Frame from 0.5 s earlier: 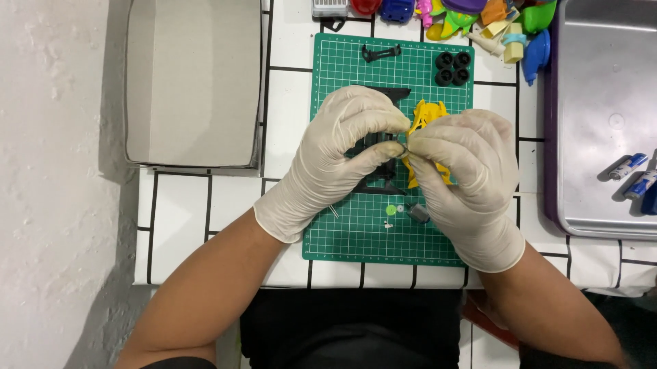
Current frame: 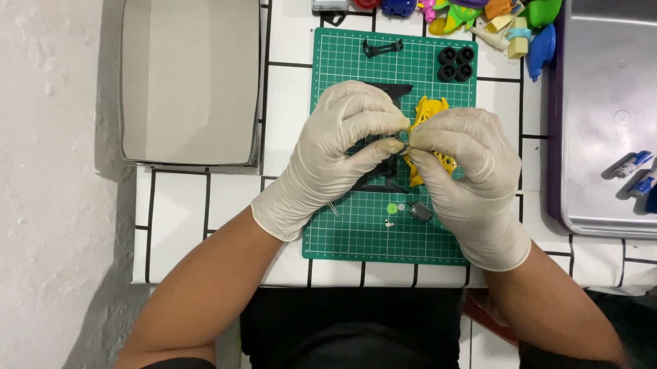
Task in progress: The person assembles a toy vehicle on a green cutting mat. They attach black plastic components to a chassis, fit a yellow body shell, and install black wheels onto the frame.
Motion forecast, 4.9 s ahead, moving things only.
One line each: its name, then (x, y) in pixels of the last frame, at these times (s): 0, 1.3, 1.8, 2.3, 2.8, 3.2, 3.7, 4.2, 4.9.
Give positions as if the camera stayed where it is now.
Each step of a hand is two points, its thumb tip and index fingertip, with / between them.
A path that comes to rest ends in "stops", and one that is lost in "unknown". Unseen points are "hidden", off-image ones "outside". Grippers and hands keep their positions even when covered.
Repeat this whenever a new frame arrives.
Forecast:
larger metal contact clip: (404, 149) (376, 152) (379, 154) (378, 156) (376, 155) (375, 159) (373, 164) stops
left hand: (402, 145)/(408, 128) (368, 142)/(379, 101) (369, 144)/(379, 103) (369, 144)/(379, 102) (372, 143)/(378, 102) (368, 141)/(378, 103) (369, 141)/(379, 103) (375, 133)/(382, 96) (383, 122)/(389, 111)
right hand: (411, 141)/(419, 141) (389, 156)/(386, 154) (390, 157)/(385, 157) (387, 157)/(385, 156) (400, 147)/(390, 144) (380, 161)/(380, 140) (384, 156)/(382, 142) (412, 126)/(413, 115) (391, 228)/(404, 224)

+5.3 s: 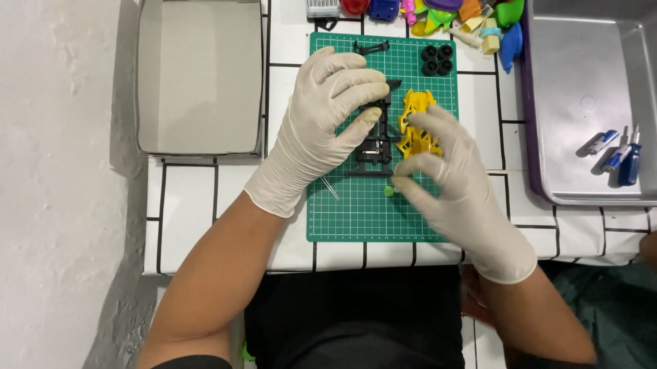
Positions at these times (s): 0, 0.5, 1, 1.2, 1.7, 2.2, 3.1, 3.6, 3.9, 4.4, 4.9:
small metal contact clip: (392, 178) (391, 149) (391, 116) (392, 115) (390, 118) (389, 116) hidden hidden hidden hidden hidden
left hand: (379, 104)/(386, 89) (395, 111)/(395, 108) (388, 104)/(387, 109) (392, 105)/(390, 112) (393, 116)/(396, 105) (393, 115)/(393, 106) (359, 118)/(363, 88) stops
right hand: (394, 175)/(402, 173) (389, 111)/(394, 108) (392, 108)/(401, 105) (393, 106)/(400, 106) (396, 108)/(399, 108) (395, 111)/(399, 109) (369, 136)/(374, 138) (367, 131)/(375, 133) (374, 137)/(369, 126) (369, 137)/(369, 126) (367, 136)/(371, 128)

